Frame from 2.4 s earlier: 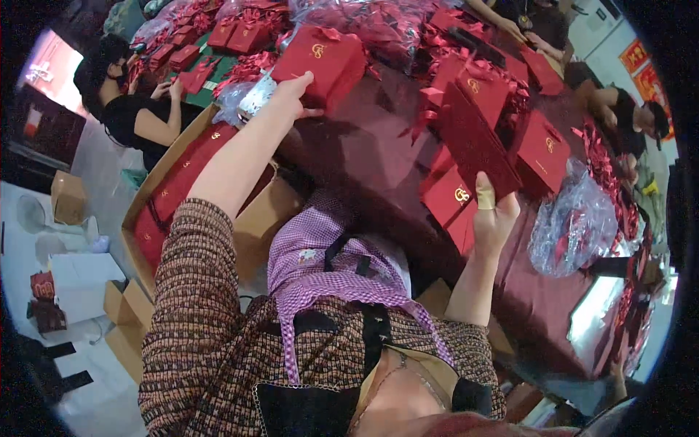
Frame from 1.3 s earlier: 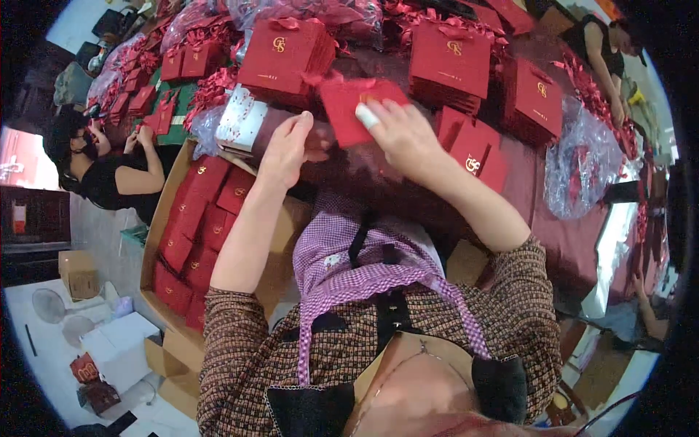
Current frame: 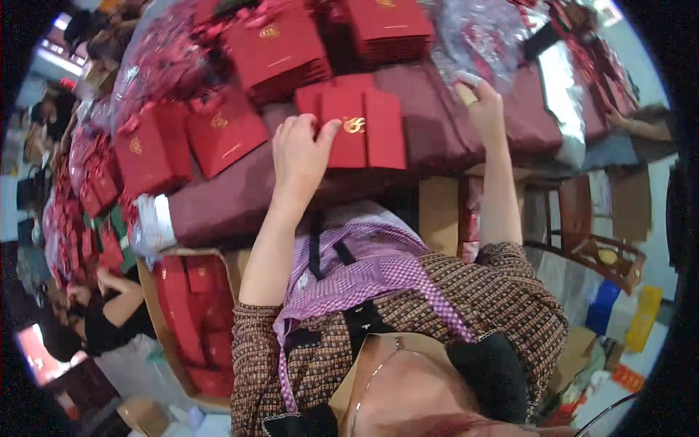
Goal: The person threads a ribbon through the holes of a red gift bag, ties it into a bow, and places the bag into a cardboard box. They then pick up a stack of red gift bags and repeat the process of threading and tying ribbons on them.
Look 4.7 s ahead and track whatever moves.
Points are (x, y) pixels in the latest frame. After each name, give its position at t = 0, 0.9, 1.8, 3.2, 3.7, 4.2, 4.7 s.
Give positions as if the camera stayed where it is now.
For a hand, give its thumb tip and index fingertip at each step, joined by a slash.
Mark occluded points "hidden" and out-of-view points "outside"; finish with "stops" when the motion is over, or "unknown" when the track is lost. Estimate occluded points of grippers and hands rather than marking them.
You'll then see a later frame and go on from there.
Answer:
red gift bag: (360, 129) (363, 128) (360, 140) (346, 142) (346, 142) (346, 142) (354, 137)
clear plastic bag of ribbons: (478, 38) (471, 24) (474, 32) (480, 45) stops
bunch of red ribbons: hidden (475, 31) (474, 35) (424, 107) stops
left hand: (333, 126)/(313, 125) (317, 121)/(307, 124) (321, 128)/(312, 125) (360, 3)/(333, 18) (362, 11)/(313, 6) (288, 103)/(285, 104) (322, 130)/(305, 127)
right hand: (457, 82)/(456, 72) (488, 30)/(496, 28) (480, 39)/(481, 42) (408, 3)/outside (417, 16)/(418, 10) (393, 67)/(402, 70) (400, 68)/(390, 61)

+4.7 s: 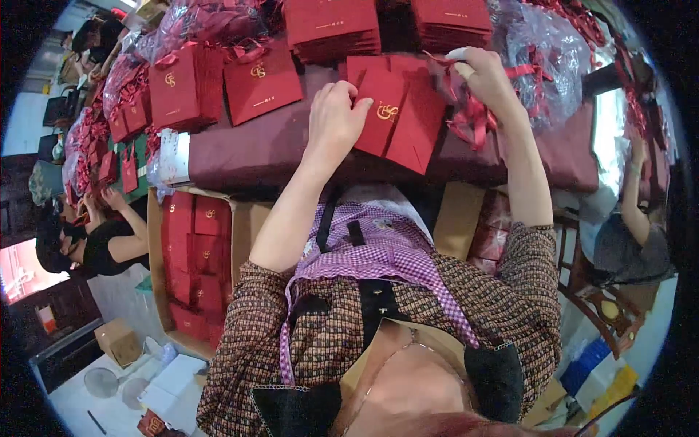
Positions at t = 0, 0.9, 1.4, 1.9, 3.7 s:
red gift bag: (398, 117) (380, 118) (382, 118) (373, 128) (406, 142)
red satin ribbon: (450, 83) (472, 104) (436, 110) (454, 111) (454, 100)
left hand: (367, 102)/(350, 95) (349, 105)/(342, 94) (348, 105)/(346, 95) (354, 115)/(351, 94) (386, 125)/(387, 103)
right hand: (458, 62)/(451, 53) (472, 87)/(467, 72) (427, 89)/(429, 77) (377, 103)/(381, 94) (402, 107)/(407, 103)

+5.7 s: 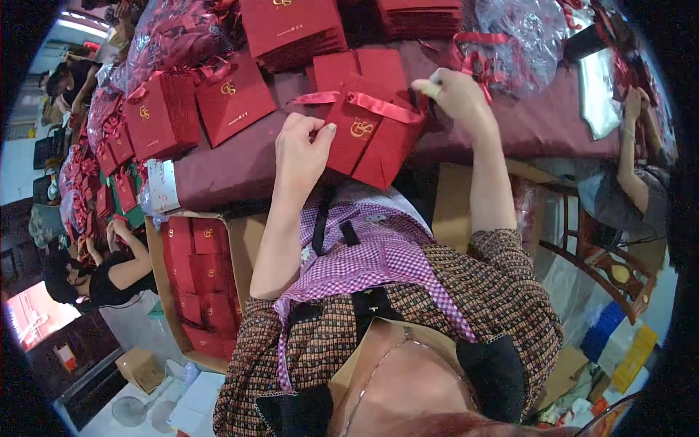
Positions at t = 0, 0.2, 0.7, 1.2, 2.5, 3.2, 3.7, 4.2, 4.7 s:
red gift bag: (371, 131) (374, 130) (362, 114) (362, 106) (368, 105) (391, 166) (402, 213) (373, 150) (364, 154)
red satin ribbon: (377, 105) (378, 100) (351, 83) (354, 79) (365, 78) (361, 135) (330, 162) (358, 108) (359, 114)
left hand: (331, 126)/(320, 125) (330, 125)/(320, 124) (325, 110)/(326, 108) (332, 129)/(338, 106) (343, 130)/(347, 117) (352, 146)/(354, 143) (292, 128)/(300, 127) (341, 144)/(353, 125) (332, 152)/(346, 136)
right hand: (422, 83)/(436, 84) (425, 75)/(432, 71) (373, 142)/(374, 130) (359, 132)/(364, 125) (373, 127)/(377, 125) (372, 142)/(368, 126) (392, 193)/(392, 192) (375, 85)/(377, 74) (380, 76)/(382, 83)

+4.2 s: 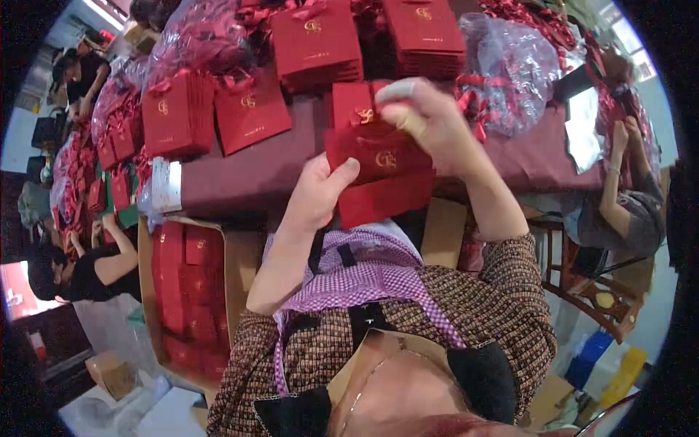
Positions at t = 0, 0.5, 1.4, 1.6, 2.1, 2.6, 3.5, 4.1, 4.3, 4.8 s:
red gift bag: (382, 173) (373, 177) (379, 190) (380, 192) (370, 187) (366, 148) (352, 152) (350, 160) stops
red satin ribbon: (374, 133) (371, 140) (384, 150) (384, 149) (364, 129) hidden hidden hidden hidden hidden
red satin ribbon: hidden hidden hidden hidden hidden hidden (443, 92) (418, 116) stops
left hand: (354, 165)/(365, 150) (345, 171)/(358, 159) (362, 185)/(371, 172) (361, 184)/(371, 173) (347, 168)/(353, 150) (318, 139)/(315, 127) (315, 135)/(311, 123) (325, 140)/(322, 126) stops
right hand: (391, 114)/(393, 105) (394, 107)/(394, 114) (371, 110)/(380, 112) (375, 126)/(374, 121) (373, 151)/(374, 121) (387, 189)/(378, 144) (443, 114)/(443, 105) (348, 139)/(350, 130) (349, 140)/(355, 135) (351, 146)/(359, 141)

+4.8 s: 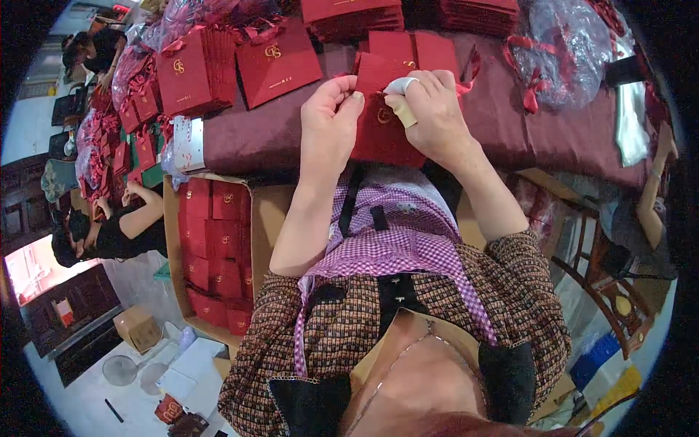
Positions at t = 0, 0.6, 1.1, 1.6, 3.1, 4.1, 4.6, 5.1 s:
red gift bag: (389, 118) (388, 118) (393, 120) (406, 126) (412, 132) (405, 105) (400, 97) (405, 85)
red satin ribbon: hidden hidden hidden hidden (357, 106) (357, 62) (348, 63) (353, 61)
red satin ribbon: (467, 79) (465, 78) (456, 74) (445, 46) (396, 88) (447, 54) (434, 66) (406, 60)
left hand: (360, 94)/(360, 79) (363, 97)/(362, 79) (365, 100)/(364, 83) (379, 101)/(382, 82) (337, 97)/(333, 86) (358, 96)/(353, 92) (351, 96)/(351, 86) (369, 111)/(365, 84)
right hand: (389, 101)/(399, 96) (387, 97)/(396, 92) (389, 95)/(396, 92) (402, 91)/(406, 88) (416, 76)/(415, 71) (498, 73)/(488, 71) (511, 100)/(502, 75) (403, 112)/(407, 103)

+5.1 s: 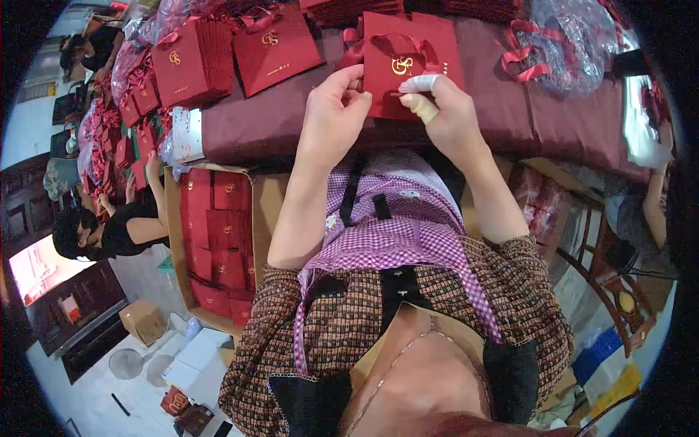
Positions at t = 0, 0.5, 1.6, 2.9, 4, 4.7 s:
red gift bag: (406, 70) (410, 70) (410, 73) (418, 72) (425, 77) (421, 153)
red satin ribbon: (352, 46) (357, 43) (353, 51) (365, 47) (371, 57) hidden
red satin ribbon: (406, 44) (410, 49) (411, 52) (421, 53) (419, 56) (381, 108)
left hand: (369, 97)/(364, 69) (373, 97)/(371, 72) (372, 98)/(373, 76) (374, 99)/(376, 79) (386, 106)/(387, 102) (327, 80)/(330, 74)
right hand: (404, 97)/(409, 88) (396, 95)/(406, 87) (396, 98)/(401, 92) (393, 95)/(403, 97) (423, 110)/(421, 89) (437, 134)/(435, 133)

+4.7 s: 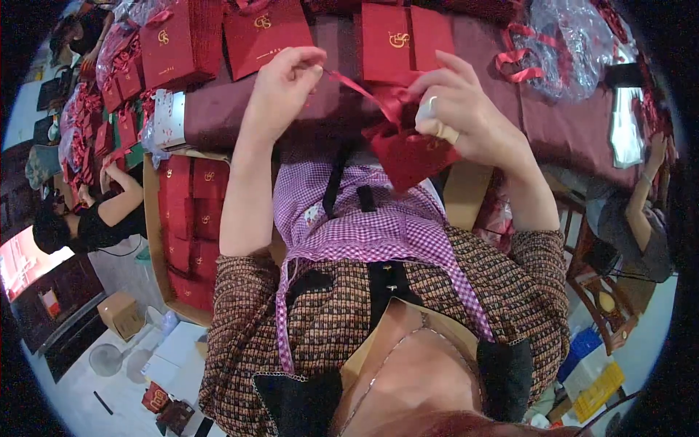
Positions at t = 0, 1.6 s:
red gift bag: (413, 144) (292, 84)
red satin ribbon: (374, 96) (269, 48)
left hand: (320, 66)/(323, 60) (234, 75)/(258, 71)
right hand: (430, 126)/(428, 124) (363, 113)/(328, 83)

